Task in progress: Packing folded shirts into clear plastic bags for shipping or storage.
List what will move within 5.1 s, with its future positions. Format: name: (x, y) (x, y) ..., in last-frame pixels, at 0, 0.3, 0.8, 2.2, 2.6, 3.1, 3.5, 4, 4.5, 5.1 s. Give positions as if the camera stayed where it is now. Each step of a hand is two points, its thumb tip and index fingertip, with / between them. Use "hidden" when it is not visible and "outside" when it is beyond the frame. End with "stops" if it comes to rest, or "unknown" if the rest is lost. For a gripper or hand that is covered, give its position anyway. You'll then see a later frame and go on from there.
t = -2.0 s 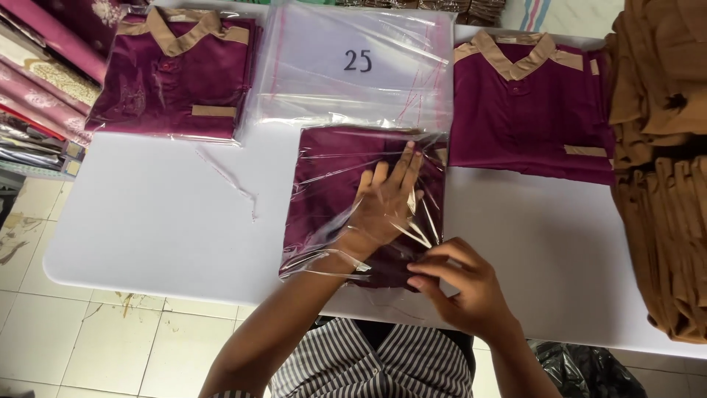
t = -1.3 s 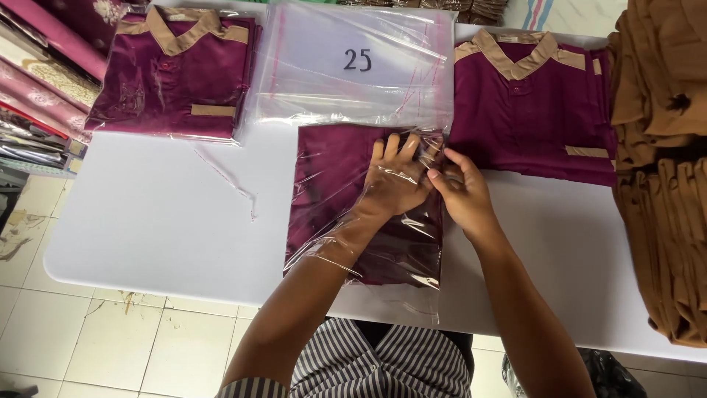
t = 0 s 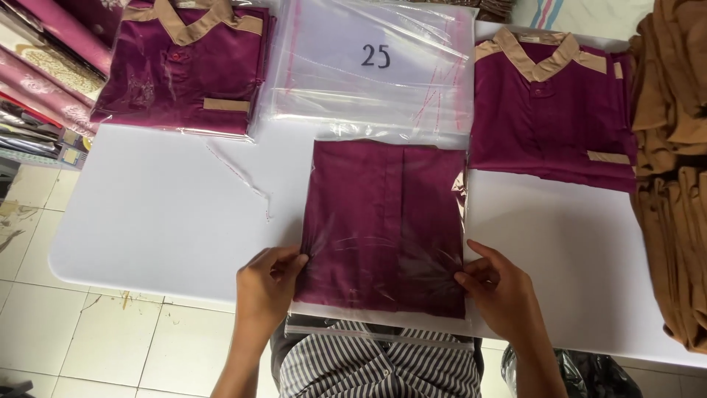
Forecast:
maroon shirt in clear plastic bag: (384, 230) (387, 265) (390, 237) (388, 223) (373, 234) (372, 230) (385, 260) (387, 239) stops
left hand: (302, 260)/(302, 251) (302, 299)/(303, 291) (311, 255)/(298, 240) (325, 268)/(319, 254) (350, 391)/(358, 369) (353, 177)/(335, 155) (351, 216)/(319, 205) (318, 143)/(320, 131) (316, 139)/(307, 126) (348, 135)/(340, 118)
right hand: (460, 278)/(468, 242) (469, 318)/(459, 278) (468, 281)/(478, 241) (416, 157)/(400, 110) (386, 158)/(370, 143) (471, 259)/(488, 264) (486, 189)/(495, 182) (459, 136)/(460, 142) (464, 130)/(463, 128) (462, 135)/(464, 133)

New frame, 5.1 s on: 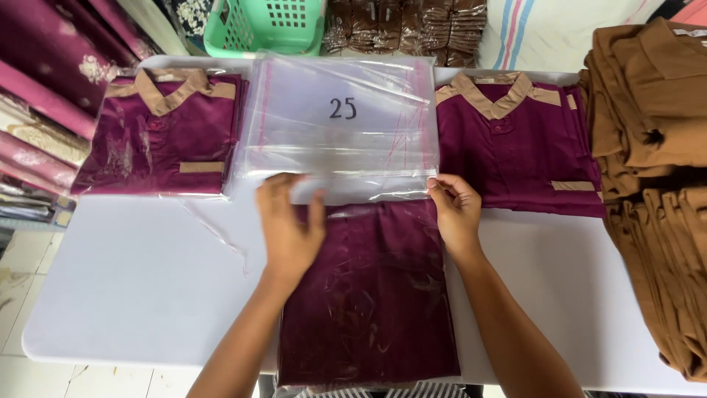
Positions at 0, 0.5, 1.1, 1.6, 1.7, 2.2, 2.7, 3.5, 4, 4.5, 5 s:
thin adhesive backing strip: hidden hidden hidden hidden hidden hidden hidden (416, 160) (395, 170) (370, 170) (338, 169)
left hand: (315, 193)/(305, 179) (425, 172)/(429, 171) (425, 172)/(417, 178) (415, 171)/(410, 171) (410, 165)/(404, 165) (427, 173)/(425, 174) (424, 171)/(417, 173) (404, 155)/(408, 158) (383, 170)/(377, 171) (359, 162)/(360, 164) (329, 169)/(331, 171)

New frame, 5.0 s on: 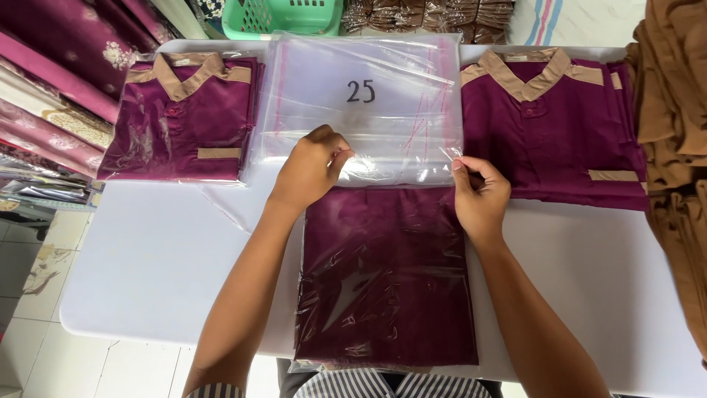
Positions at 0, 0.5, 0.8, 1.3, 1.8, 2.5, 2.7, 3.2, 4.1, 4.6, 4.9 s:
thin adhesive backing strip: (353, 155) (322, 153) (299, 148) (255, 147) (231, 199) hidden hidden hidden hidden hidden hidden
left hand: (344, 155)/(346, 157) (324, 139)/(321, 143) (307, 151)/(309, 146) (266, 147)/(262, 148) (239, 206)/(250, 195) (309, 175)/(300, 167) (309, 182)/(304, 171) (302, 179)/(304, 176) (311, 175)/(311, 172) (307, 187)/(310, 176) (305, 197)/(308, 176)
right hand: (456, 162)/(456, 158) (459, 161)/(460, 157) (458, 160)/(457, 157) (458, 160)/(458, 157) (464, 161)/(461, 158) (450, 180)/(455, 174) (452, 176)/(459, 170) (453, 180)/(458, 168) (456, 172)/(455, 172) (465, 181)/(458, 169) (468, 187)/(462, 170)

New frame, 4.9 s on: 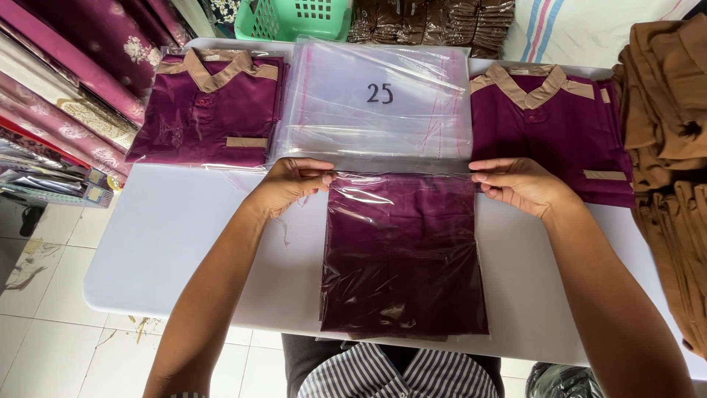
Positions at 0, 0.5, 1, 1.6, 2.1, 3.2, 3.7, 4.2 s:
maroon shirt in clear plastic bag: (403, 252) (404, 256) (405, 256) (402, 252) (402, 251) (419, 220) (403, 250) (406, 244)
left hand: (332, 182)/(333, 165) (328, 194)/(328, 173) (327, 194)/(323, 186) (404, 238)/(386, 192) (372, 219)/(354, 182) (291, 232)/(298, 241) (321, 281)/(344, 275) (406, 236)/(392, 196)
right hand: (479, 180)/(473, 165) (471, 184)/(468, 169) (468, 182)/(474, 172) (411, 228)/(400, 194) (427, 223)/(424, 190) (543, 270)/(532, 234) (487, 254)/(467, 242) (412, 239)/(411, 204)

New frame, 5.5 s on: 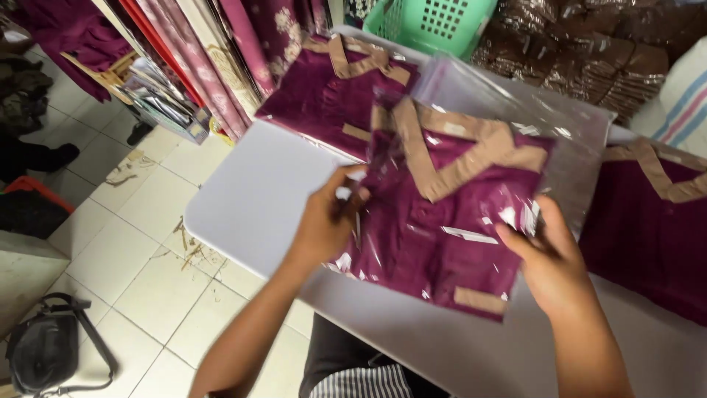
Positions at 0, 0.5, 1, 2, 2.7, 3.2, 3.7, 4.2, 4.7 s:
maroon shirt in clear plastic bag: (442, 205) (357, 88) (351, 89) (344, 92) stops
folded maroon shirt with tan collar: (652, 230) (652, 230) (652, 230) (652, 230) (641, 223) (638, 224) (632, 227) (641, 224) (646, 224)
left hand: (366, 189)/(369, 171) (308, 58)/(309, 39) (350, 84)/(337, 64) (555, 235)/(550, 217) (635, 261)/(630, 262) (659, 269)/(687, 273) (622, 234)/(573, 202) (641, 200)/(594, 190) (639, 198)/(621, 182)
right hand: (501, 228)/(526, 197) (394, 95)/(414, 81) (355, 110)/(355, 79) (590, 242)/(590, 233) outside/(672, 286) outside outside outside outside

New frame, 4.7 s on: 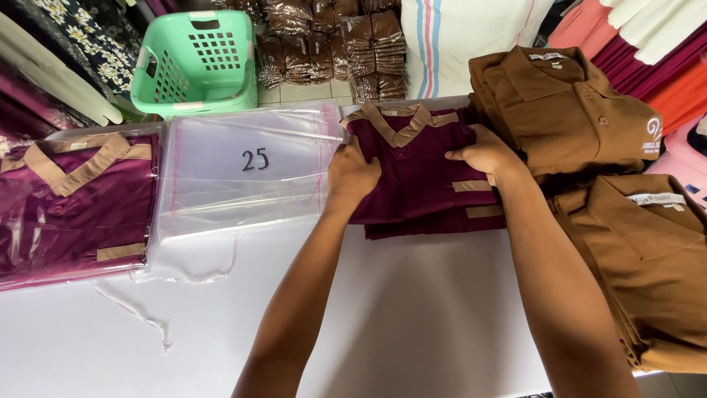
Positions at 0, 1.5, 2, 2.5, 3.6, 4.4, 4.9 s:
folded maroon shirt with tan collar: (418, 164) (294, 348) stops
empty clear plastic bag: hidden hidden (253, 171) (239, 184) (259, 253) (242, 262) (240, 246)
left hand: (376, 161)/(362, 153) (233, 311)/(196, 302) (265, 204)/(269, 191) (243, 201)/(248, 200) (248, 283)/(241, 280) (238, 281)/(206, 252) (260, 268)/(253, 268)
right hand: (448, 152)/(472, 127) (358, 291)/(367, 263) (293, 211)/(283, 194) (286, 210)/(275, 194) (283, 280)/(291, 258) (263, 271)/(257, 270) (230, 303)/(216, 300)

